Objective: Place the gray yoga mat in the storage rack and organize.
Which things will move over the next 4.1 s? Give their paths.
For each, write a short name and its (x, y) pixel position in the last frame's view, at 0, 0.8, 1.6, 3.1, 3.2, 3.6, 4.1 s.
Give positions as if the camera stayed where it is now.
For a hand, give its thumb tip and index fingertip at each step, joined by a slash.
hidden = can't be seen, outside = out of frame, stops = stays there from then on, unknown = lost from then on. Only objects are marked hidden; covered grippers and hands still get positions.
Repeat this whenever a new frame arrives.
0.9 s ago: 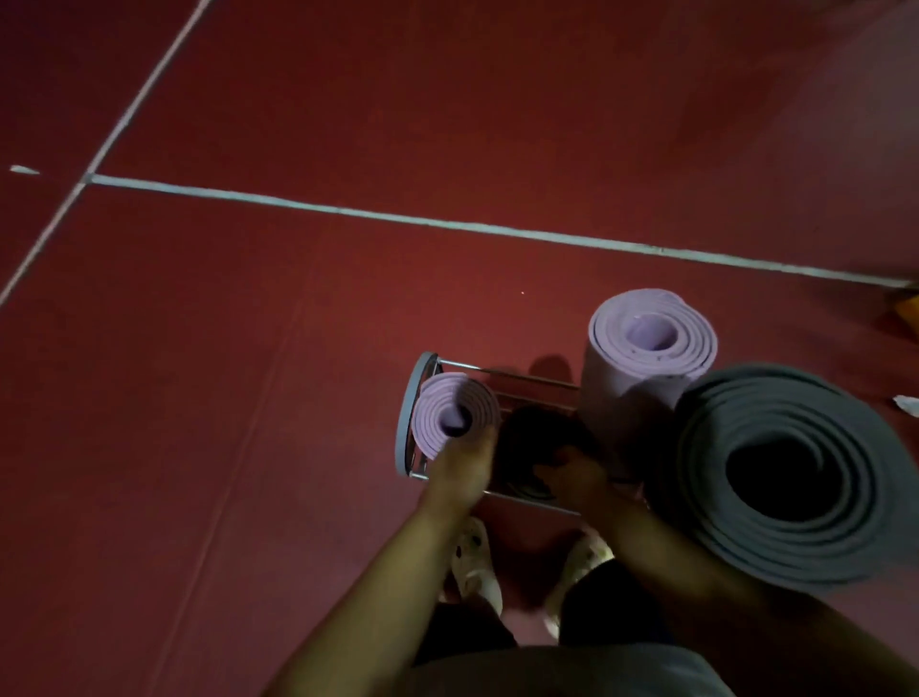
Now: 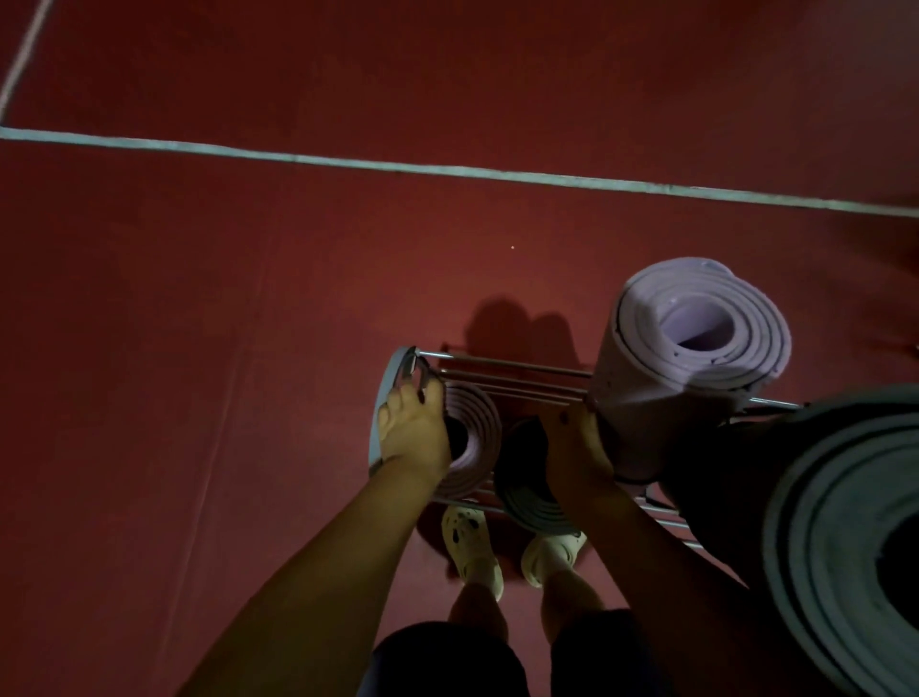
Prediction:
rolled lilac yoga mat: (452, 438) (463, 417) stops
rolled dark gray-green yoga mat: (537, 474) (556, 453) (575, 452) hidden hidden hidden (634, 437)
rolled lilac yoga mat with black bands: (681, 366) (681, 366) (705, 396) hidden (663, 469) stops
rolled gray yoga mat: (818, 525) (818, 525) (818, 525) outside outside outside outside
left hand: (434, 432)/(427, 377) (442, 412)/(424, 359) (603, 479)/(581, 416) outside outside outside outside
right hand: (542, 427)/(543, 408) (573, 444)/(596, 422) (744, 434)/(741, 360) unknown

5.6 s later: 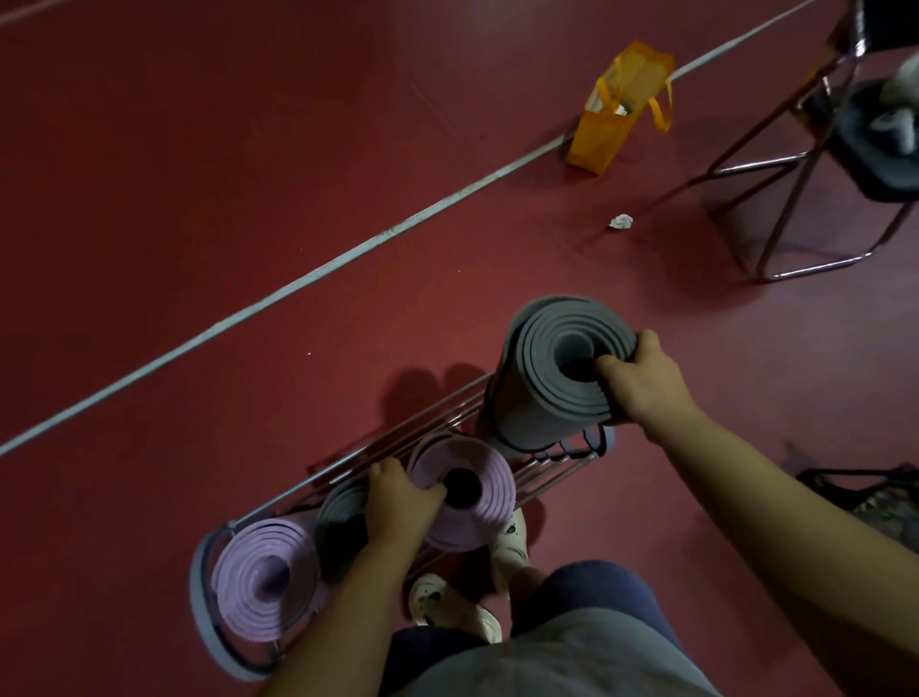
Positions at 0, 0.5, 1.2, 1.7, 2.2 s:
rolled dark gray-green yoga mat: (346, 526) (346, 526) (346, 526) (346, 526) (334, 560)
rolled lilac yoga mat with black bands: (461, 489) (450, 477) (459, 486) (441, 460) (430, 460)
rolled gray yoga mat: (560, 374) (533, 442) (533, 438) (516, 418) (515, 421)
left hand: (441, 489)/(403, 478) (427, 475)/(394, 460) (437, 462)/(449, 418) (407, 455)/(402, 404) (386, 568)/(375, 550)
right hand: (597, 358)/(619, 349) (552, 442)/(566, 422) (546, 413)/(545, 391) (533, 397)/(541, 370) (413, 536)/(394, 504)

